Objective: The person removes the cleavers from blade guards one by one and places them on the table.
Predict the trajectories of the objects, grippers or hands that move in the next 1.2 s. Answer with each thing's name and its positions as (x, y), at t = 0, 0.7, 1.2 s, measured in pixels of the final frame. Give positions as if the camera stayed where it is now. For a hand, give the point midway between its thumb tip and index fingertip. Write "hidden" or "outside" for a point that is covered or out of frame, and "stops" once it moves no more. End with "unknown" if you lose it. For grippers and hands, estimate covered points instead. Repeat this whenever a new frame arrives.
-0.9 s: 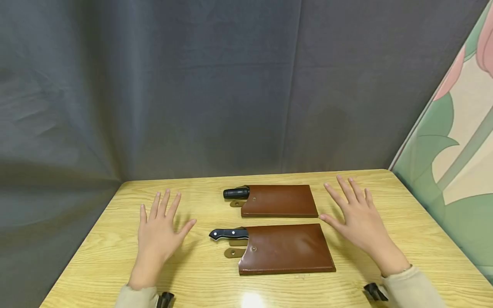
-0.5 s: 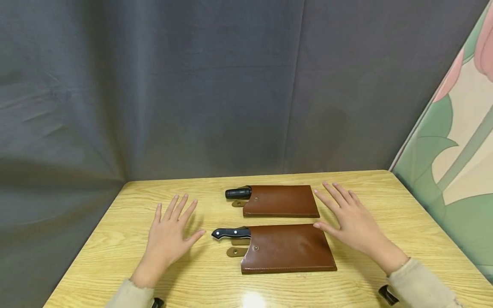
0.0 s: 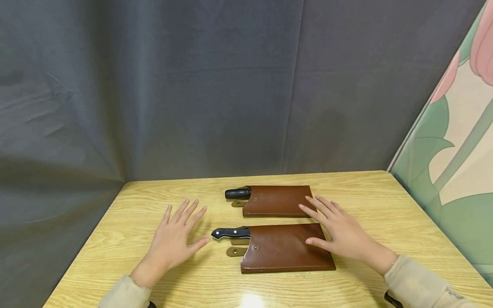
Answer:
left hand: (214, 223) (222, 230) (222, 232)
right hand: (309, 223) (302, 246) (298, 251)

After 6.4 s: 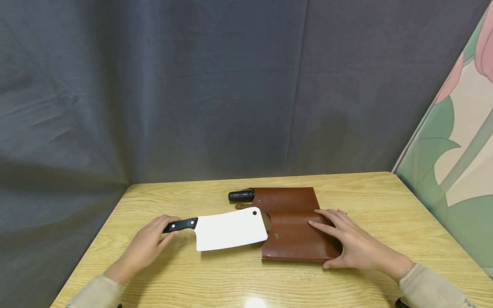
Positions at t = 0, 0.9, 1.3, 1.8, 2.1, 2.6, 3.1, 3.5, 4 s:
steel cleaver with black riveted handle: (222, 229) (208, 233) stops
left hand: (184, 227) (171, 230) (169, 233) (173, 233) (175, 232) (176, 233) (179, 229) (188, 223) (205, 214)
right hand: (320, 245) (322, 246) (321, 248) (318, 247) (317, 247) (317, 248) (317, 249) (316, 240) (308, 225)

